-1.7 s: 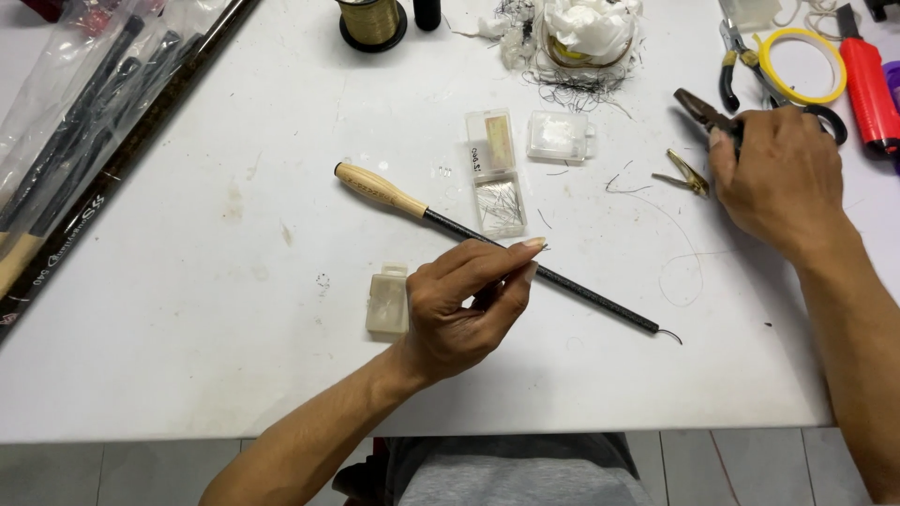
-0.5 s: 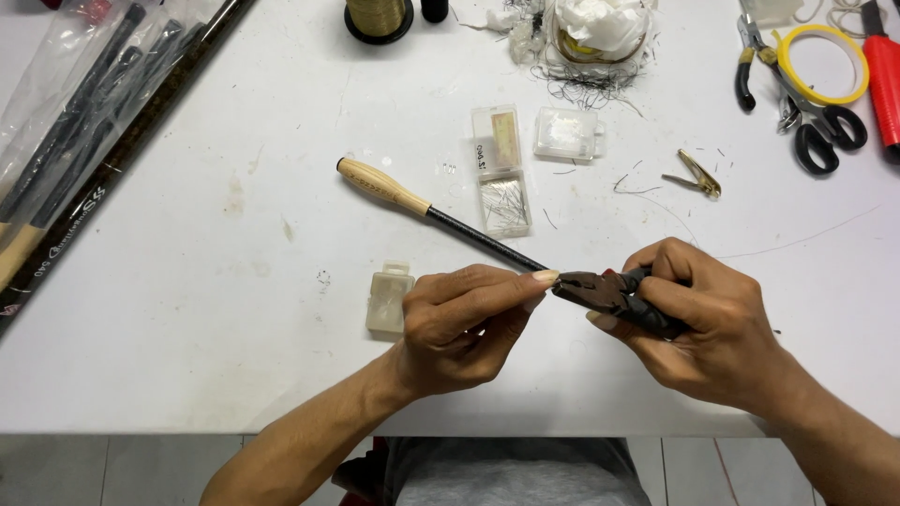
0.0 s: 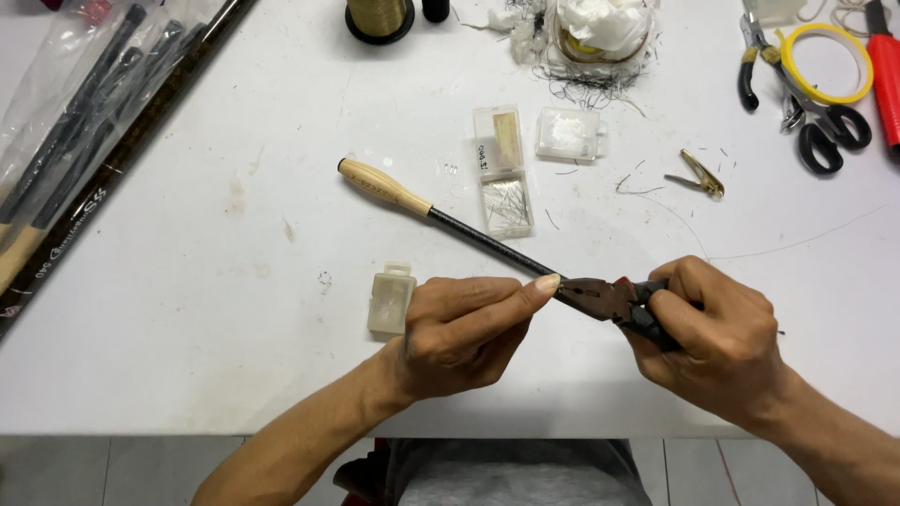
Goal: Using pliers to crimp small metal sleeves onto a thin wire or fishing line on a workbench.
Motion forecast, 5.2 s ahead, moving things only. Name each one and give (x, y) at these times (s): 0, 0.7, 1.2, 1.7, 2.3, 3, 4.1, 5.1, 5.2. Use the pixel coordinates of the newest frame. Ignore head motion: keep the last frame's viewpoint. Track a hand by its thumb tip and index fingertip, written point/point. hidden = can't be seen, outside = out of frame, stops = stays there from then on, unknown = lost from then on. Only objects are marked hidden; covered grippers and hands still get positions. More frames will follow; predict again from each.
rusty pliers with black handles: (633, 305) (632, 315) (636, 299) (637, 301) (624, 316) (632, 312) (655, 269) (590, 324) (594, 322)
small cloudy beige plastic box: (391, 302) (391, 302) (391, 302) (391, 302) (391, 302) (391, 302) (400, 297) (484, 309) (492, 312)
thin wire needle with pale tip: hidden (509, 254) hidden hidden (509, 251) hidden (496, 339) stops
left hand: (523, 294)/(547, 283) (534, 289)/(543, 289) (536, 291)/(539, 289) (534, 284)/(536, 285) (535, 286)/(547, 286) (542, 290)/(558, 291) (448, 278)/(383, 260) (506, 273)/(529, 272) (515, 279)/(534, 273)
right hand: (641, 292)/(676, 326) (597, 336)/(644, 345) (624, 278)/(680, 328) (604, 303)/(667, 326) (591, 338)/(637, 348) (636, 319)/(613, 318) (653, 269)/(636, 264) (579, 331)/(571, 326) (585, 328)/(581, 326)

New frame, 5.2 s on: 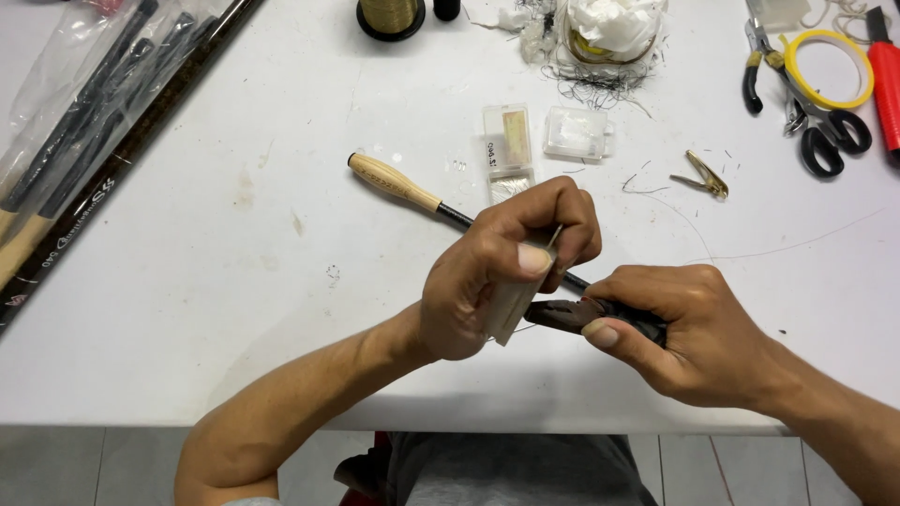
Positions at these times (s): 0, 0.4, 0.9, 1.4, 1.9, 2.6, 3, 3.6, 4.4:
rusty pliers with black handles: (602, 316) (589, 275) (648, 255) (637, 273) (615, 291) (634, 286) (641, 282) (637, 279) (647, 272)
small cloudy beige plastic box: (515, 295) (469, 291) (430, 288) (403, 285) stops
left hand: (533, 267)/(550, 262) (550, 221)/(534, 211) (446, 274)/(425, 256) (572, 246)/(573, 220) (542, 254)/(553, 244) (549, 282)/(554, 271) (553, 281)/(551, 265) (550, 272)/(552, 260) (503, 206)/(514, 190)
right hand: (593, 321)/(588, 320) (568, 280)/(571, 285) (614, 276)/(660, 242) (599, 291)/(653, 310) (584, 317)/(636, 338) (585, 298)/(643, 315) (599, 270)/(665, 316) (616, 263)/(670, 316) (608, 271)/(649, 294)

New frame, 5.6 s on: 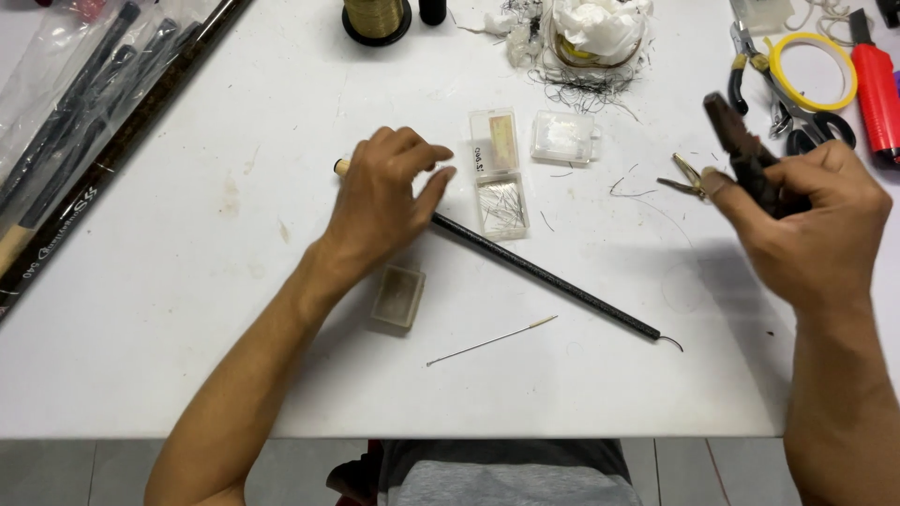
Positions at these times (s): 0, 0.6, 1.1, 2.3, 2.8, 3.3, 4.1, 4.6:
rusty pliers with black handles: (752, 163) (741, 142) stops
thin wire needle with pale tip: (492, 340) (494, 335) (484, 328) (486, 329) (480, 318) (459, 254) (499, 275) (520, 272)
left hand: (449, 174)/(448, 159) (531, 343)/(506, 329) (490, 325)/(511, 339) (504, 330)/(526, 339) (526, 322)/(521, 330) (489, 241)/(505, 246) (535, 257)/(543, 237) (539, 267)/(550, 240)
right hand: (710, 175)/(749, 187) (716, 168)/(747, 148) (706, 141)/(713, 127) (501, 210)/(493, 199) (507, 185)/(515, 190) (516, 185)/(523, 181) (582, 244)/(612, 251) (557, 256)/(578, 265)

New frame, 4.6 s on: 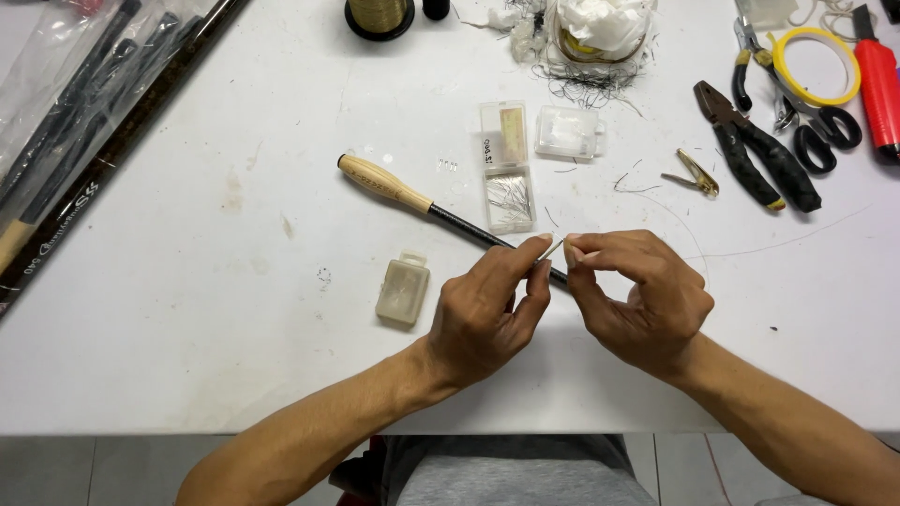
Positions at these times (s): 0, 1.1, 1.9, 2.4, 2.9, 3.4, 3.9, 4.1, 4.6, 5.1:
rusty pliers with black handles: (744, 138) (744, 138) (744, 138) (744, 138) (744, 138) (744, 138) (744, 138) (744, 138) (747, 135) (769, 121)
left hand: (543, 264)/(555, 236) (546, 262)/(559, 239) (527, 253)/(540, 229) (560, 290)/(592, 272) (543, 292)/(581, 277) (546, 282)/(582, 268) (551, 285)/(574, 270) (535, 270)/(541, 250) (526, 268)/(542, 251) (525, 269)/(533, 252)
right hand: (562, 252)/(583, 261) (568, 267)/(587, 264) (595, 266)/(610, 257) (588, 284)/(569, 251) (571, 293)/(561, 266) (577, 279)/(560, 273) (574, 269)/(561, 279) (605, 243)/(600, 243) (721, 145)/(765, 124) (767, 133)/(783, 115)

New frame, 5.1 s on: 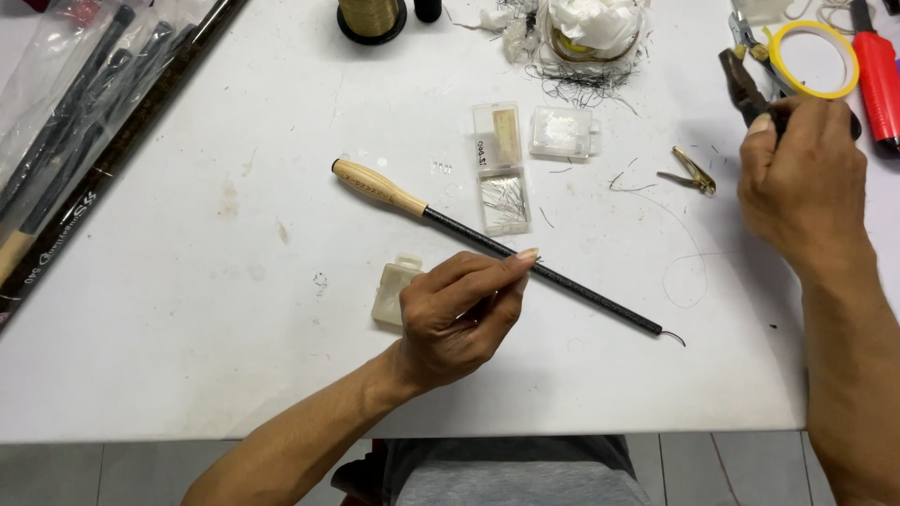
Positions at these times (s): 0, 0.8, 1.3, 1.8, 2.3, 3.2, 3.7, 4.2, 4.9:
rusty pliers with black handles: (765, 117) (622, 290) (613, 298) (615, 299) (629, 292) (620, 300) (617, 298) (605, 311) (605, 312)
thin wire needle with pale tip: (520, 264) hidden hidden hidden (486, 287) (500, 271) (508, 265) (497, 254) (511, 264)
left hand: (519, 273)/(525, 256) (511, 288)/(519, 277) (513, 289)/(522, 278) (510, 289)/(522, 281) (511, 276)/(537, 272) (516, 286)/(524, 286) (508, 282)/(516, 284) (511, 281)/(521, 284) (517, 286)/(527, 286)
right hand: (764, 129)/(780, 110) (594, 314)/(671, 316) (584, 327)/(655, 325) (584, 329)/(653, 322) (622, 276)/(678, 313) (610, 278)/(671, 331) (603, 287)/(666, 322) (584, 341)/(640, 343) (608, 343)/(614, 290)

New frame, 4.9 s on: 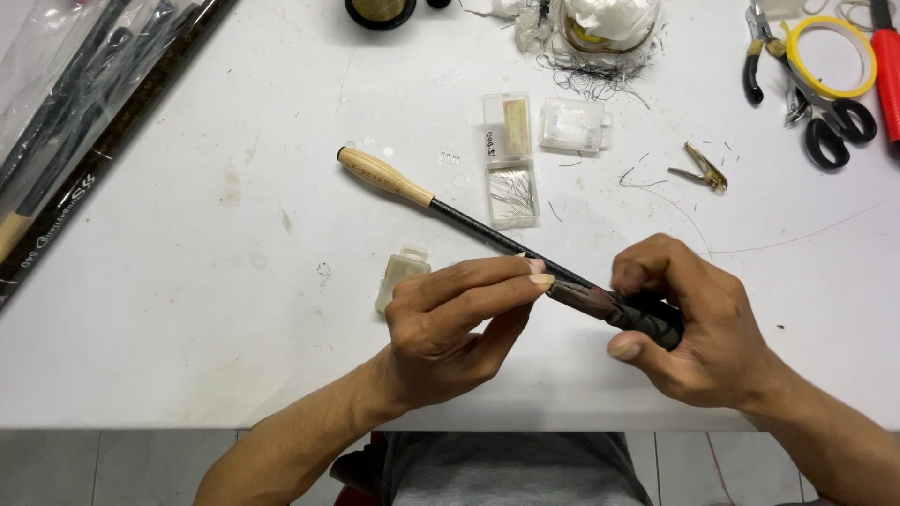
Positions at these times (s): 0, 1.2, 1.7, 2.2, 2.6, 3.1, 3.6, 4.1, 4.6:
rusty pliers with black handles: (619, 311) (658, 262) (670, 245) (612, 284) (578, 323) (570, 302) (659, 240) (668, 245) (648, 274)
small cloudy beige plastic box: (401, 282) (401, 282) (414, 281) (460, 285) (493, 314) hidden hidden hidden (431, 295)
thin wire needle with pale tip: (525, 259) (553, 317) (510, 335) stops
left hand: (528, 281)/(541, 281) (560, 316)/(536, 311) (452, 299)/(394, 238) (480, 259)/(496, 232) (503, 278)/(532, 276) (540, 263)/(528, 250) (457, 279)/(450, 273) (589, 231)/(568, 180) (585, 246)/(597, 220)
right hand: (619, 342)/(625, 288) (667, 264)/(637, 266) (676, 244)/(649, 251) (607, 275)/(594, 284) (571, 327)/(562, 329) (544, 305)/(564, 304) (653, 241)/(649, 230) (635, 263)/(707, 281) (619, 294)/(696, 311)

